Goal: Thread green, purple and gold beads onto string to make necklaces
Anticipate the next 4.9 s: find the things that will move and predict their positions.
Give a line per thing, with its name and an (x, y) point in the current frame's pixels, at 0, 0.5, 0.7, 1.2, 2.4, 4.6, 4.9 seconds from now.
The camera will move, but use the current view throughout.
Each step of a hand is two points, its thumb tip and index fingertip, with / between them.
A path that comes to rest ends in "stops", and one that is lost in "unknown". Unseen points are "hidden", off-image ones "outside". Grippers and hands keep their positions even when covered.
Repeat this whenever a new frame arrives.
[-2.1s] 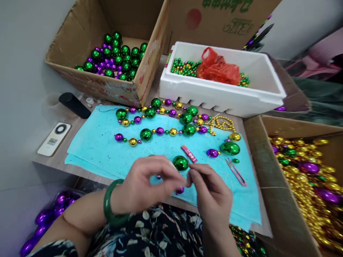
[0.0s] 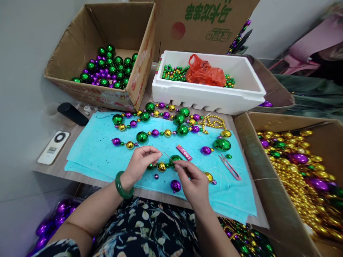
thin needle with white thread: (169, 158) (168, 159) (168, 160) (170, 159) (167, 161) hidden (177, 179)
left hand: (162, 154)/(161, 156) (162, 153)/(161, 156) (163, 153)/(161, 155) (163, 152)/(162, 154) (163, 153)/(161, 156) (136, 168)/(135, 170) (135, 157)/(135, 153)

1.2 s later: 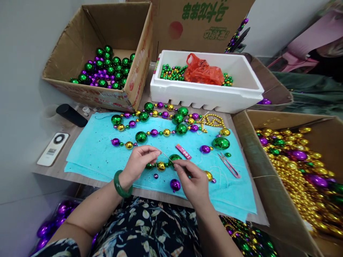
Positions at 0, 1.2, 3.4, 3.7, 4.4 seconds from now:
thin needle with white thread: (168, 158) (166, 160) hidden (176, 178) (152, 174)
left hand: (161, 152)/(160, 154) (161, 153)/(160, 155) (135, 168)/(134, 170) (134, 157)/(134, 153) (133, 147)/(137, 146)

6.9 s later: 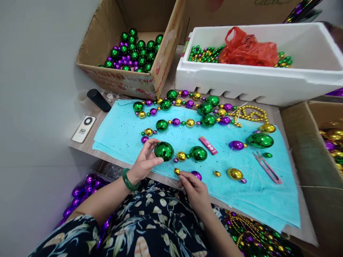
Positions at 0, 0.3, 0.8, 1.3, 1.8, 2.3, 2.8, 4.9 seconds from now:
thin needle with white thread: (174, 165) (173, 166) (159, 153) (157, 156) (161, 155) (165, 153) (163, 150) hidden
small gold bead: (177, 171) (177, 172) (173, 173) (170, 174) (170, 173) (172, 172) hidden hidden
large green bead: (164, 151) (164, 153) (167, 165) (164, 166) (167, 166) (170, 165) (171, 165) (157, 156)
left hand: (164, 159)/(158, 143) (164, 160)/(159, 144) (164, 170)/(164, 157) (159, 157)/(160, 157) (164, 156)/(163, 155) (167, 152)/(165, 152) (166, 149)/(168, 150) (161, 151)/(165, 145)
right hand: (179, 175)/(176, 174) (179, 175)/(176, 175) (174, 177)/(172, 178) (170, 177)/(169, 179) (170, 176)/(169, 177) (170, 175)/(169, 169) (174, 171)/(174, 157) unknown

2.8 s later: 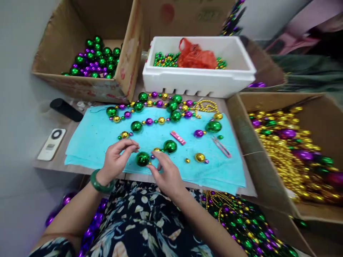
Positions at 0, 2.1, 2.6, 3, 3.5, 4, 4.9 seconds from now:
thin needle with white thread: (134, 147) hidden hidden hidden (168, 165) (164, 171) (162, 168)
large green bead: (143, 159) (132, 155) (135, 155) (138, 155) stops
small purple bead: (153, 157) (153, 157) (153, 157) (150, 148) (147, 134) (145, 136) (143, 135)
left hand: (136, 146)/(139, 146) (136, 149)/(140, 143) (147, 157)/(149, 154) (156, 157)/(152, 156) (145, 133)/(148, 134) (144, 135)/(146, 134) (142, 134)/(144, 133)

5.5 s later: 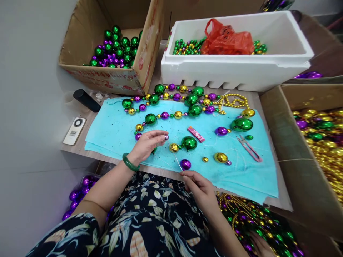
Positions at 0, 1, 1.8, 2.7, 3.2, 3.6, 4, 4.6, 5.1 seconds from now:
thin needle with white thread: (178, 163) (184, 166) (183, 159) (181, 158) (185, 156) (184, 157) (180, 154) (182, 158) (186, 155)
small purple bead: (166, 137) (187, 173) (188, 172) (189, 173) (193, 174) (192, 174) (191, 176) (191, 174) (193, 174)
medium gold bead: (174, 148) (168, 130) (176, 137) (185, 165) (189, 166) (187, 165) (187, 167) (187, 166) (189, 165)
small green bead: (180, 146) (180, 146) (180, 146) (179, 145) (176, 134) (174, 131) (175, 134) (172, 132) (181, 140)
left hand: (165, 135)/(167, 132) (165, 126)/(169, 128) (180, 146)/(177, 132) (180, 148)/(182, 143) (175, 134)/(179, 132) (173, 131)/(175, 131) (175, 133)/(175, 131) (172, 132)/(173, 130) (181, 142)/(181, 139)
right hand: (184, 176)/(179, 175) (189, 179)/(187, 181) (189, 177)/(187, 179) (190, 177)/(187, 179) (195, 180)/(192, 181) (194, 180)/(191, 181) (193, 180)/(190, 183) (193, 179)/(191, 182) (196, 178)/(192, 180)

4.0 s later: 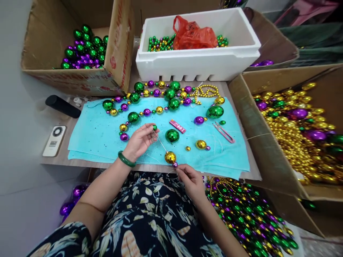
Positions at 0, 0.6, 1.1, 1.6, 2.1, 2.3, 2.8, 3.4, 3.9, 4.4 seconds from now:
thin needle with white thread: (163, 146) (166, 150) (169, 147) (184, 138) (165, 145) (165, 145) (167, 147) (199, 136) (188, 136) (175, 132)
small purple bead: (175, 165) (175, 163) (176, 163) (191, 163) (179, 165) (179, 166) (180, 166) (204, 173) (203, 172) (192, 169)
medium gold bead: (170, 157) (171, 157) (172, 155) (189, 154) (174, 158) (174, 159) (175, 160) (204, 165) (200, 164) (189, 161)
small green bead: (155, 128) (153, 127) (162, 133) (186, 145) (168, 149) (168, 150) (170, 152) (203, 157) (196, 154) (184, 152)
medium purple bead: (169, 156) (169, 156) (169, 156) (169, 152) (151, 127) (152, 128) (162, 137) (201, 147) (192, 145) (179, 143)
small gold bead: (188, 148) (188, 148) (188, 148) (188, 148) (188, 148) (188, 148) (188, 148) (185, 138) (182, 129) (173, 128)
left hand: (154, 127)/(155, 126) (151, 127)/(152, 125) (160, 134)/(160, 132) (172, 157)/(176, 148) (147, 122)/(153, 125) (148, 122)/(154, 126) (162, 138)/(166, 130) (191, 151)/(194, 155) (186, 127)/(188, 129) (175, 124)/(178, 126)
right hand: (176, 168)/(175, 171) (177, 168)/(176, 171) (179, 166)/(177, 169) (192, 168)/(190, 168) (181, 170)/(180, 172) (181, 170)/(180, 173) (182, 169)/(181, 174) (205, 176)/(202, 180) (204, 177)/(200, 180) (194, 174)/(192, 177)

